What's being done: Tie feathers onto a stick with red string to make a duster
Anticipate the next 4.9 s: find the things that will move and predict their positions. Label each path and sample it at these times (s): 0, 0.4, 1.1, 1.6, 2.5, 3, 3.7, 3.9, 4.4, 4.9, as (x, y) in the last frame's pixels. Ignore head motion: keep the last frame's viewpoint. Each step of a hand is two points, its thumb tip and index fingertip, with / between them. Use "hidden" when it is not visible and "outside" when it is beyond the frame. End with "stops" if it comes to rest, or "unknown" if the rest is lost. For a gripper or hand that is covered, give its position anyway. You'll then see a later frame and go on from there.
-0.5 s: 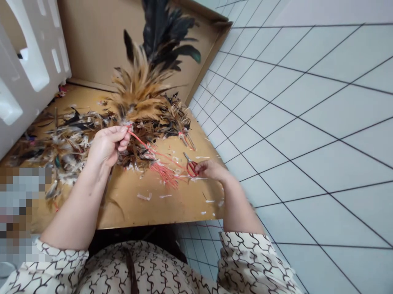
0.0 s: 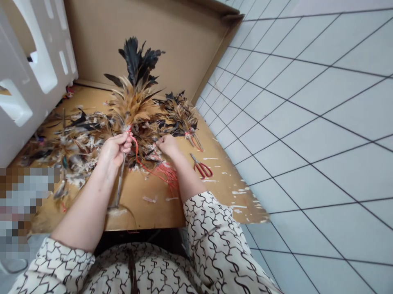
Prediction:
feather duster on a stick: (132, 106) (132, 108) (139, 108) (144, 112) (142, 108) (160, 119) (171, 129) (173, 131) (165, 156) (168, 113)
red string: (140, 162) (134, 167) (137, 168) (137, 169) (146, 178) (153, 180) (163, 171) (168, 169) (184, 136) (188, 153)
brown feather tuft: hidden (155, 143) (150, 124) (147, 127) hidden hidden hidden hidden hidden hidden
left hand: (131, 133)/(131, 135) (132, 134)/(131, 134) (137, 137)/(136, 138) (141, 138)/(140, 139) (136, 133)/(133, 139) (138, 142)/(143, 140) (145, 150)/(150, 146) (146, 152)/(152, 147) (141, 159)/(140, 163) (137, 144)/(131, 145)
right hand: (157, 142)/(157, 146) (157, 139)/(157, 142) (145, 131)/(151, 136) (143, 136)/(145, 138) (131, 143)/(134, 147) (140, 143)/(134, 147) (149, 136)/(147, 139) (152, 136)/(148, 138) (202, 136)/(199, 129) (209, 160)/(208, 155)

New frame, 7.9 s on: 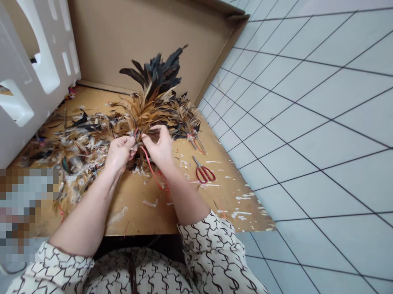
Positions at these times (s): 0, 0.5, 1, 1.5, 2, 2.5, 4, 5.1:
feather duster on a stick: (142, 113) (140, 112) (144, 113) (147, 115) (153, 115) (161, 121) (187, 123) (190, 124)
red string: (150, 167) (147, 174) (149, 175) (149, 178) (175, 174) (176, 176) (164, 179) (170, 174)
left hand: (140, 135)/(134, 143) (136, 137)/(135, 144) (140, 137)/(140, 142) (143, 138)/(140, 146) (136, 139)/(139, 141) (137, 141)/(142, 141) (161, 149)/(164, 150) (149, 131)/(155, 130)
right hand: (144, 136)/(148, 135) (132, 141)/(140, 149) (142, 138)/(146, 143) (135, 138)/(141, 142) (137, 144)/(136, 148) (138, 139)/(143, 148) (165, 144)/(170, 154) (173, 143)/(178, 150)

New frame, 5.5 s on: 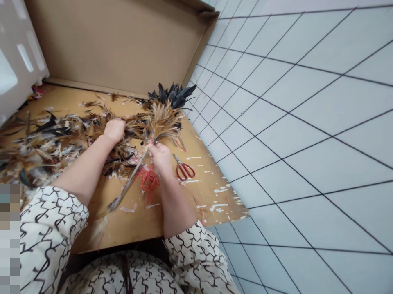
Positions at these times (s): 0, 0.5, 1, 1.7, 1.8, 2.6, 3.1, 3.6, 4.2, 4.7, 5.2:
feather duster on a stick: (161, 123) (156, 124) (152, 126) (153, 128) (153, 126) (153, 125) (156, 134) (160, 141) (161, 142) (153, 158) (160, 131)
red string: (146, 173) (143, 177) (141, 178) (140, 180) (140, 180) (140, 181) (142, 183) (148, 176) (147, 172) (173, 137) (161, 145)
brown feather tuft: (126, 124) (134, 124) (142, 135) hidden hidden hidden hidden hidden hidden hidden hidden
left hand: (121, 130)/(124, 130) (130, 137)/(129, 136) (138, 152)/(137, 151) (135, 149)/(134, 152) (137, 149)/(135, 152) (137, 148)/(137, 158) (132, 150)/(132, 151) (136, 158)/(139, 156) (135, 156)/(141, 150) (122, 153)/(126, 155) (121, 151)/(119, 149)
right hand: (147, 143)/(152, 149) (142, 143)/(148, 150) (137, 146)/(144, 149) (135, 144)/(143, 152) (136, 144)/(143, 151) (134, 144)/(141, 152) (136, 151)/(135, 157) (140, 145)/(141, 150) (143, 146)/(140, 146) (180, 139)/(182, 133) unknown

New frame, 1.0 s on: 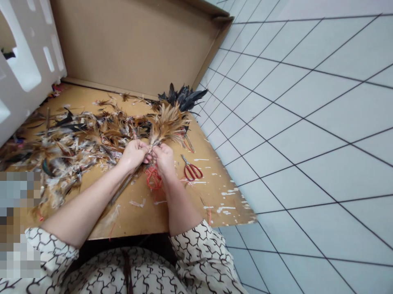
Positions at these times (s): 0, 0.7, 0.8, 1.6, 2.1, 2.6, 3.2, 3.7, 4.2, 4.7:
feather duster on a stick: (165, 126) (166, 127) (166, 126) (166, 125) (168, 134) (172, 141) (172, 142) (164, 157) (175, 130) (143, 91)
red string: (152, 175) (151, 177) (151, 177) (151, 177) (152, 180) (159, 173) (159, 169) (185, 137) (174, 144) (159, 153)
left hand: (150, 150)/(149, 149) (147, 147)/(146, 150) (149, 147)/(147, 150) (149, 147)/(149, 156) (144, 148)/(143, 149) (147, 156)/(149, 154) (146, 154)/(152, 149) (135, 150)/(137, 152) (138, 147)/(135, 146) (130, 130)/(125, 131)
right hand: (149, 145)/(155, 148) (147, 142)/(154, 150) (148, 142)/(155, 150) (147, 142)/(153, 150) (148, 149)/(147, 155) (153, 143)/(153, 148) (156, 144)/(153, 144) (192, 140)/(193, 134) unknown

